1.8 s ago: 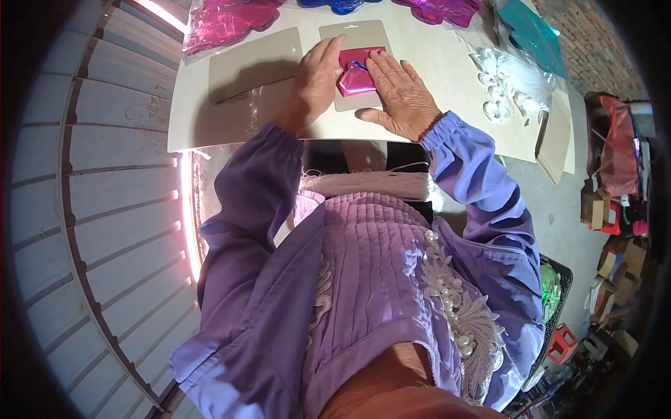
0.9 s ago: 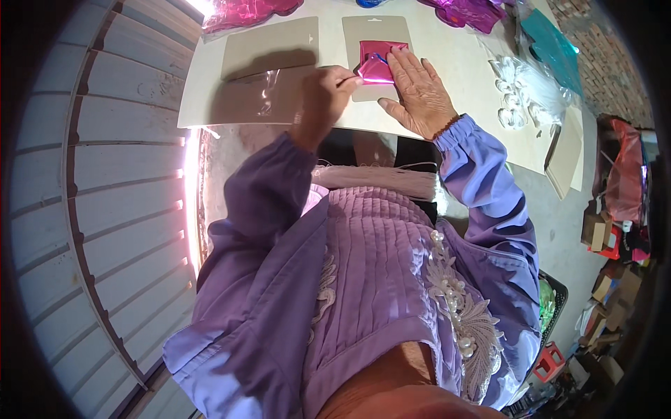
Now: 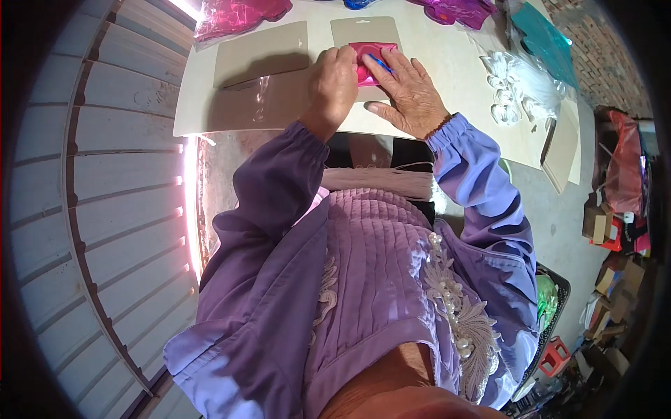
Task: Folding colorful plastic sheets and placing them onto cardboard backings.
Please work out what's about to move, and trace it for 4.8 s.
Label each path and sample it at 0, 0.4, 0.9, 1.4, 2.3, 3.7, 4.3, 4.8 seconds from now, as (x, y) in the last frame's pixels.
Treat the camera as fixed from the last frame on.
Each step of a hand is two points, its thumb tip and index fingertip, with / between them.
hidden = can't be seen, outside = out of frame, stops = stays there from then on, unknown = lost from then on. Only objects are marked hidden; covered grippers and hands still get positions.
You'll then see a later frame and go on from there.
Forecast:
folded pink foil sheet: (373, 65) (370, 63) (366, 65) (355, 70) (358, 77) (366, 98) (348, 126) (284, 107)
left hand: (355, 66)/(354, 59) (354, 62)/(356, 51) (365, 51)/(356, 39) (353, 55)/(346, 44) (350, 36)/(354, 35) (358, 48)/(358, 63) (335, 83)/(340, 98) (266, 67)/(281, 81)
right hand: (371, 106)/(375, 55) (368, 104)/(373, 58) (365, 103)/(371, 58) (368, 95)/(353, 79) (366, 56)/(361, 52) (367, 66)/(379, 91) (369, 90)/(372, 105) (396, 104)/(390, 88)

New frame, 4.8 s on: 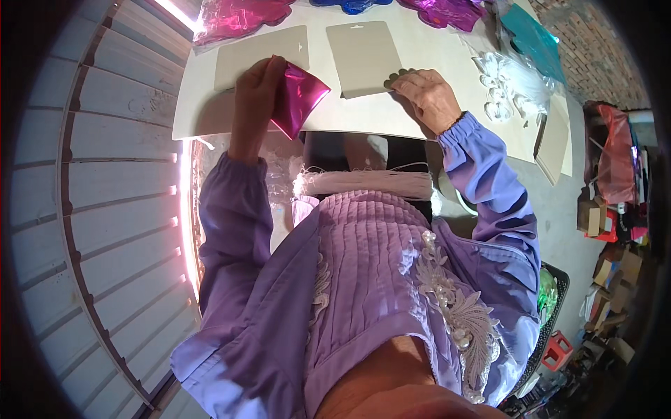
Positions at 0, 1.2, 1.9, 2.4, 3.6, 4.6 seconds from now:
folded pink foil sheet: (296, 96) (325, 95) (306, 105) (339, 78) (402, 70) (421, 76)
cardboard backing with blue label: (365, 60) (379, 61) (376, 71) (380, 78) (402, 73) (402, 73)
left hand: (279, 58)/(292, 72) (318, 56)/(325, 71) (297, 67)/(304, 79) (353, 57)/(352, 53) (418, 83)/(401, 47) (429, 96)/(438, 58)
right hand: (401, 96)/(395, 81) (409, 94)/(402, 87) (411, 94)/(407, 95) (411, 107)/(408, 107) (428, 83)/(429, 81) (439, 96)/(432, 95)

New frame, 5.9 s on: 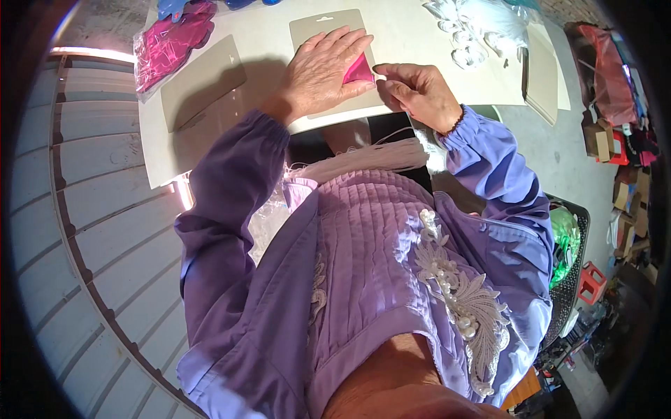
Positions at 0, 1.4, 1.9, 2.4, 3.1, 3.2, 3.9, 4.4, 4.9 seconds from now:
folded pink foil sheet: (350, 63) (351, 75) (333, 78) (332, 80) (336, 81) (341, 81) (339, 78) (342, 75) (348, 73)
right hand: (388, 82)/(375, 74) (361, 124)/(363, 64) (354, 155)/(350, 78) (363, 147)/(352, 83) (358, 125)/(350, 79) (365, 109)/(354, 74) (368, 93)/(359, 83) (369, 88)/(363, 76) (372, 90)/(379, 79)

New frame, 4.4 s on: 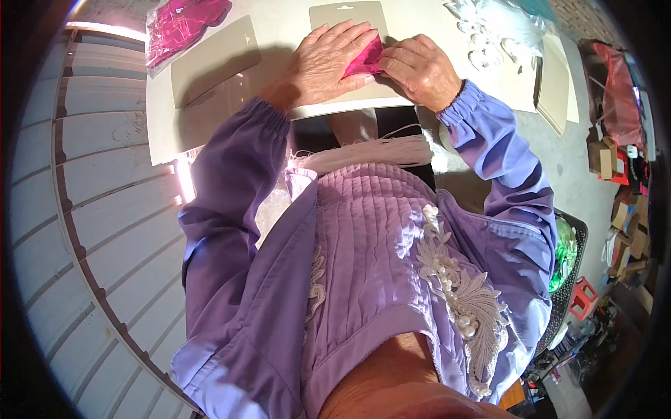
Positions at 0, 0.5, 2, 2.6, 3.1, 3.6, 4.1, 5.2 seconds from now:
folded pink foil sheet: (361, 58) (367, 57) (380, 55) (382, 55) (380, 58) (387, 55) (391, 57) (381, 55)
left hand: (369, 76)/(373, 32) (369, 65)/(377, 35) (382, 56)/(380, 25) (388, 59)/(384, 27) (391, 64)/(384, 29) (395, 60)/(388, 27) (393, 58)/(389, 29) (389, 68)/(390, 25)
right hand: (388, 73)/(384, 60) (390, 75)/(399, 65) (396, 64)/(405, 55) (399, 65)/(408, 57) (404, 73)/(404, 69) (409, 73)/(394, 64) (396, 66)/(396, 52) (394, 73)/(388, 66)

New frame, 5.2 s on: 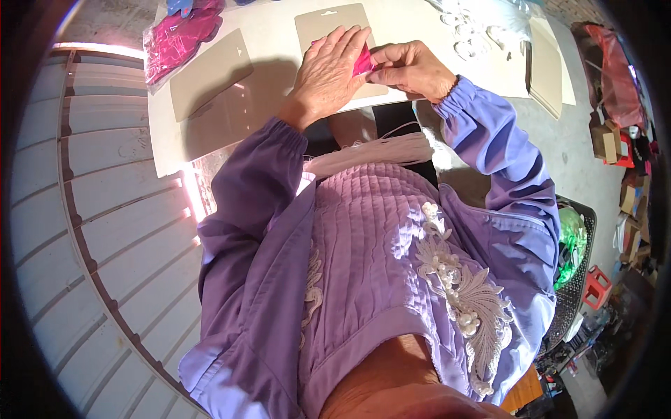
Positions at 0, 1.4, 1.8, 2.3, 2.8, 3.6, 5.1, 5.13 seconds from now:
folded pink foil sheet: (359, 60) (362, 60) (358, 59) (358, 62) (358, 64) (346, 64) (325, 61) (325, 61)
left hand: (369, 72)/(364, 29) (371, 70)/(367, 33) (374, 72)/(368, 36) (375, 77)/(373, 39) (372, 76)/(372, 41) unknown
right hand: (373, 77)/(367, 70) (379, 63)/(379, 77) (375, 65)/(381, 77) (392, 69)/(396, 72) (388, 87)/(392, 77) (382, 87)/(377, 75) (356, 64)/(356, 56) (355, 65)/(354, 56)

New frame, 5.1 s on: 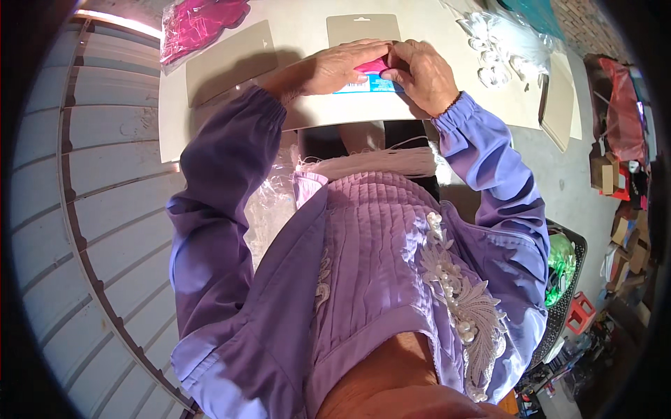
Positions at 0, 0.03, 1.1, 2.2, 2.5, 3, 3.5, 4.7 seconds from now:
folded pink foil sheet: (367, 61) (367, 61) (354, 72) (376, 104) (401, 151) (403, 144) (435, 176) (369, 37)
cardboard backing with blue label: (365, 54) (365, 54) (355, 65) (367, 91) (387, 129) (392, 123) (412, 143) (382, 30)
left hand: (365, 76)/(392, 48) (366, 76)/(393, 47) (354, 110)/(336, 62) (375, 120)/(370, 77) (395, 168)/(387, 121) (397, 156)/(396, 119) (414, 186)/(421, 152) (410, 57)/(402, 4)
right hand: (395, 68)/(397, 61) (394, 69)/(395, 61) (364, 143)/(361, 92) (368, 164)/(389, 82) (398, 207)/(423, 125) (402, 185)/(411, 143) (451, 209)/(457, 175) (387, 85)/(381, 31)

